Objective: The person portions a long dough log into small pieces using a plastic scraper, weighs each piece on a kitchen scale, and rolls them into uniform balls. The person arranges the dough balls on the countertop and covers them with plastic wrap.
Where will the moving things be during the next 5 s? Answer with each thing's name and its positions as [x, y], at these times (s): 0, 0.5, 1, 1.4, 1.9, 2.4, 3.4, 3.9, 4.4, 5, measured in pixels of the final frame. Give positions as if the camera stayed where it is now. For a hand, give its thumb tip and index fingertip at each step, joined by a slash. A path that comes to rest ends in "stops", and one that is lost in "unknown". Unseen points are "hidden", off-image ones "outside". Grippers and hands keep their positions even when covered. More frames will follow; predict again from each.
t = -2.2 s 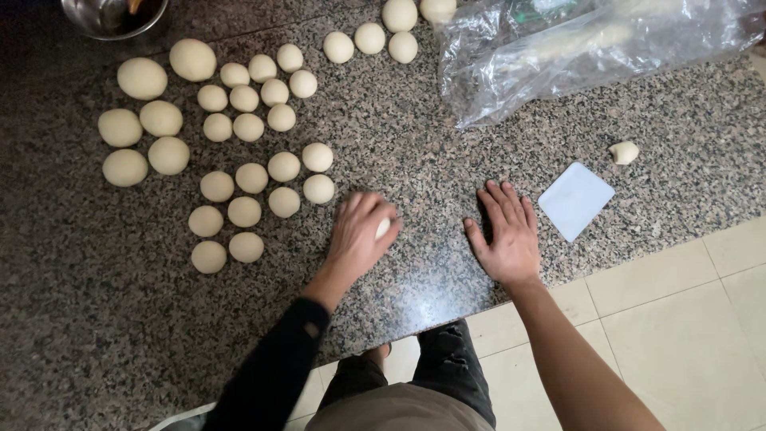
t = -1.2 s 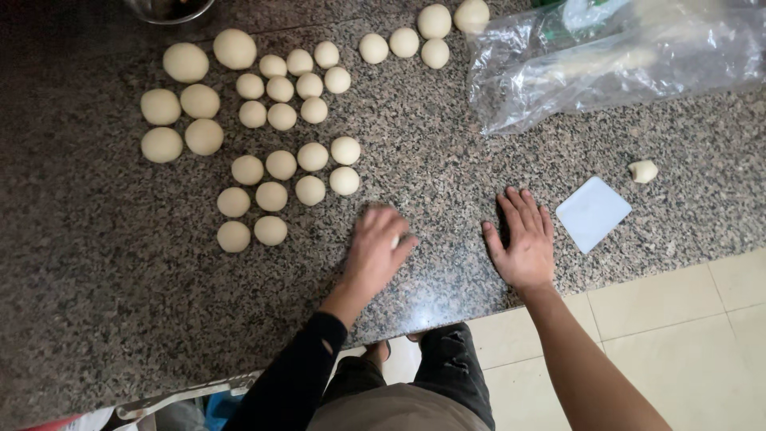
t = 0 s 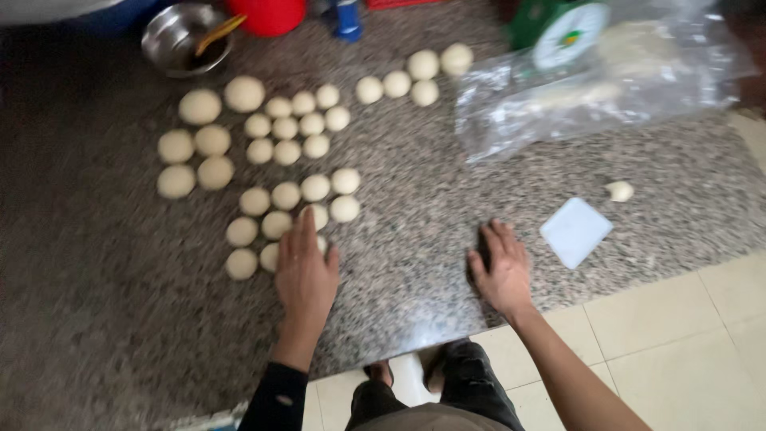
white plastic dough scraper: [576, 232] [576, 232] [542, 221] [491, 171] [560, 146] [553, 53] [514, 55] [434, 170] stops
small dough scrap: [619, 192] [619, 192] [615, 191] [546, 200] [495, 199] stops
clear plastic wrap sheet: [592, 93] [592, 93] [592, 93] [592, 93] [592, 93] [599, 50] [582, 66] [566, 94] stops
dough log: [565, 101] [565, 101] [565, 101] [565, 101] [565, 101] [565, 101] [558, 109] [563, 163] [584, 165] [603, 192]
left hand: [336, 247]/[308, 210] [564, 249]/[546, 201] [547, 218]/[527, 215] [497, 169]/[483, 166] [566, 140]/[555, 139] [568, 51]/[554, 52] [536, 44]/[519, 48] [450, 159]/[424, 163] [559, 183]/[550, 155] [545, 225]/[524, 205]
right hand: [474, 254]/[487, 228] [625, 250]/[628, 235] [619, 203]/[622, 176] [569, 200]/[554, 181] [647, 124]/[645, 101] [630, 84]/[626, 47] [588, 124]/[571, 114] [594, 180]/[587, 143] [607, 176]/[589, 163] [613, 212]/[586, 180]

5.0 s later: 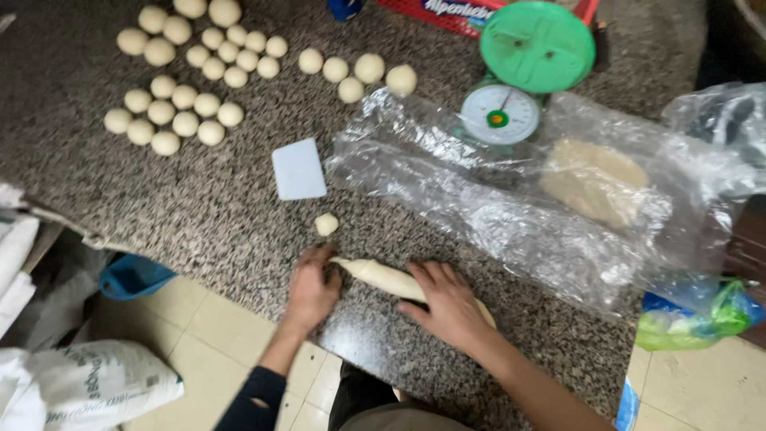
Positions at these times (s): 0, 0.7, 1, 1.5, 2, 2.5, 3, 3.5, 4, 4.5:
white plastic dough scraper: [299, 170] [299, 170] [293, 172] [343, 252] [351, 257] [387, 271] [365, 296] [378, 219] [441, 179] [426, 194]
dough log: [415, 289] [431, 296] [422, 297] [434, 292] stops
cut dough piece: hidden hidden hidden hidden hidden [367, 268] [371, 265] [480, 150] [555, 78] [557, 75]
left hand: [336, 275]/[333, 245] [314, 193]/[309, 178] [310, 185]/[251, 150] [338, 268]/[328, 251] [339, 280]/[342, 268] [376, 302]/[374, 274] [347, 319]/[355, 294] [375, 234]/[366, 212] [439, 191]/[435, 170] [424, 207]/[417, 184]
right hand: [401, 311]/[410, 266] [359, 288]/[362, 258] [351, 288]/[361, 248] [377, 292]/[380, 265] [382, 292]/[390, 266] [394, 292]/[389, 267] [384, 286]/[388, 257] [463, 163]/[479, 124] [545, 93]/[568, 45] [554, 70]/[576, 54]

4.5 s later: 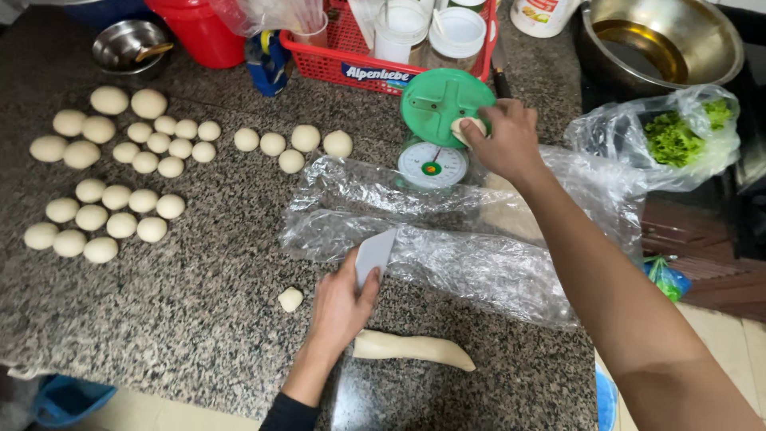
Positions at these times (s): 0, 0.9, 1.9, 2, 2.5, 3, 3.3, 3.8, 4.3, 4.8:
white plastic dough scraper: [375, 256] [275, 295] [278, 350] [284, 361] [338, 335] [374, 333] [377, 319] [330, 330] [383, 253] [390, 248]
dough log: [414, 347] [414, 347] [414, 347] [414, 347] [404, 342] [406, 342] [400, 338] [422, 351] stops
cut dough piece: [468, 128] [321, 307] [199, 271] [202, 283] stops
cut dough piece: hidden hidden hidden hidden hidden [350, 335] [350, 335] [361, 313] [473, 136] [457, 135]
left hand: [374, 272]/[364, 249] [282, 315]/[261, 298] [282, 381]/[265, 350] [290, 383]/[268, 355] [340, 361]/[332, 347] [370, 367]/[363, 333] [365, 353]/[364, 314] [325, 356]/[315, 334] [375, 273]/[371, 250] [380, 264]/[377, 243]
right hand: [464, 126]/[479, 110] [306, 321]/[304, 307] [183, 292]/[191, 237] [247, 296]/[247, 252] [378, 359]/[379, 331] [388, 354]/[378, 331] [381, 360]/[376, 326] [355, 329]/[355, 308] [462, 146]/[483, 97] [459, 137]/[483, 99]

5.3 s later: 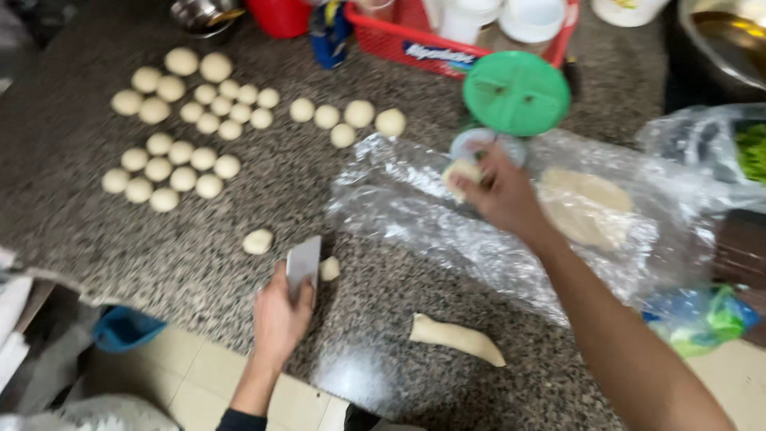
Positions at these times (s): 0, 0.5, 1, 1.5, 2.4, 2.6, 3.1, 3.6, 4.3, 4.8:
white plastic dough scraper: [303, 266] [327, 262] [323, 260] [302, 304] [326, 310] [328, 315] [351, 297] [374, 308] [331, 329] [372, 264]
dough log: [458, 339] [458, 339] [458, 339] [449, 335] [434, 329] [408, 323] [388, 314] [386, 316] [392, 322] [396, 326]
cut dough piece: [461, 177] [360, 287] [349, 294] [269, 238] [214, 281] stops
cut dough piece: hidden hidden hidden hidden hidden hidden hidden [353, 303] [355, 300] [490, 143]
left hand: [311, 280]/[296, 268] [317, 284]/[315, 267] [323, 281]/[310, 259] [293, 334]/[292, 311] [319, 341]/[315, 321] [325, 343]/[316, 317] [343, 326]/[339, 297] [365, 348]/[361, 315] [320, 359]/[322, 335] [368, 285]/[363, 265]
right hand: [455, 184]/[465, 160] [351, 295]/[353, 277] [336, 308]/[341, 287] [241, 253]/[239, 226] [417, 346]/[425, 313] [383, 333]/[391, 308] [374, 328]/[381, 304] [386, 327]/[378, 307] [355, 325]/[354, 284] [474, 156]/[497, 115]

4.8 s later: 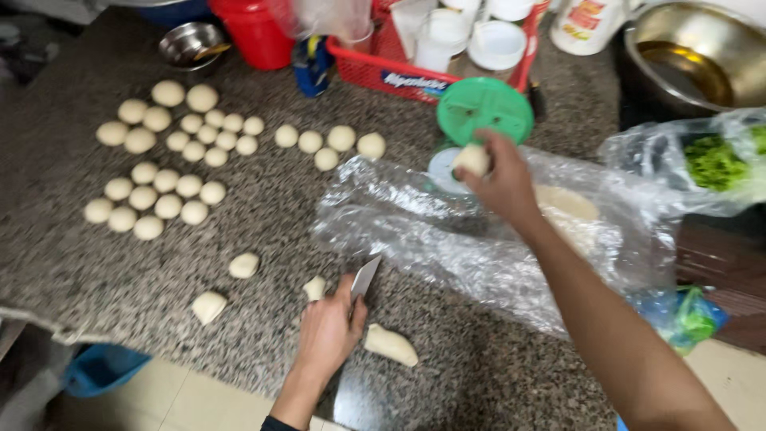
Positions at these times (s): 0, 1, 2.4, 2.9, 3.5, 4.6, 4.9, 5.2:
white plastic dough scraper: [364, 279] [375, 269] [312, 281] [298, 329] [363, 320] [348, 355] [331, 315] [376, 263]
cut dough piece: [472, 160] [491, 133] [355, 303] [270, 203] [269, 237] stops
cut dough piece: hidden hidden hidden hidden hidden [375, 328] [381, 290] [493, 148]
left hand: [360, 299]/[354, 280] [368, 292]/[361, 271] [320, 305]/[301, 287] [297, 367]/[288, 339] [360, 350]/[354, 324] [343, 382]/[342, 360] [336, 326]/[323, 307] [379, 277]/[367, 255]
right hand: [458, 173]/[477, 135] [481, 144]/[500, 121] [337, 314]/[339, 302] [245, 225]/[262, 179] [391, 356]/[397, 324] [381, 355]/[383, 316] [373, 309]/[375, 289] [479, 160]/[499, 123]

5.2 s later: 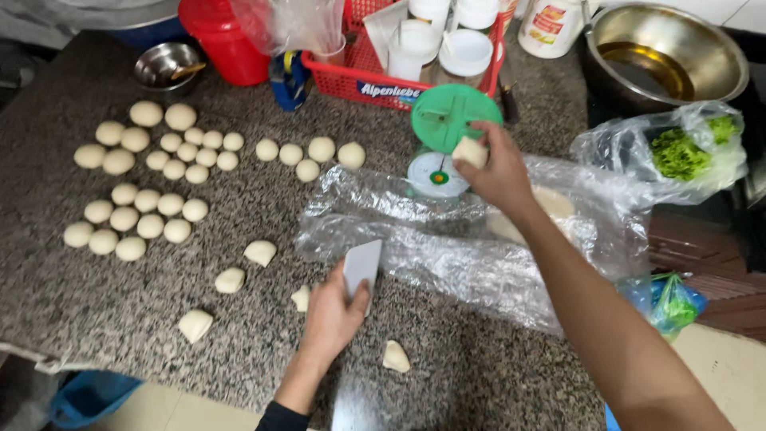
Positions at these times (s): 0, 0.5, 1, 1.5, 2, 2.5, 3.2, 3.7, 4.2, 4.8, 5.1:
white plastic dough scraper: [361, 271] [390, 247] [361, 268] [298, 292] [298, 296] [297, 313] [293, 328] [268, 342] [291, 316] [377, 263] [378, 261]
small dough scrap: [302, 298] [302, 298] [302, 298] [302, 298] [302, 298] [302, 298] [302, 298] [298, 291] [345, 281] [467, 139] [459, 139]
dough log: [396, 357] [396, 357] [396, 357] [396, 357] [396, 357] [396, 357] [385, 349] [304, 295] [351, 281] [475, 141] [465, 141]
cut dough piece: [470, 152] [473, 144] [476, 142] [356, 301] [332, 321] [333, 295] [244, 311] stops
left hand: [365, 284]/[352, 263] [392, 254]/[383, 235] [362, 280]/[352, 261] [288, 315]/[284, 300] [300, 318]/[289, 303] [296, 343]/[284, 318] [291, 358]/[283, 339] [268, 368]/[257, 349] [291, 336]/[280, 319] [376, 272]/[365, 251] [377, 266]/[365, 245]
right hand: [458, 164]/[474, 127] [475, 147]/[491, 108] [467, 152]/[479, 130] [340, 298]/[341, 293] [314, 332]/[308, 303] [305, 302]/[307, 277] [373, 348]/[383, 341] [296, 298]/[293, 266] [337, 291]/[342, 275] [473, 146]/[491, 108] [474, 140]/[492, 113]

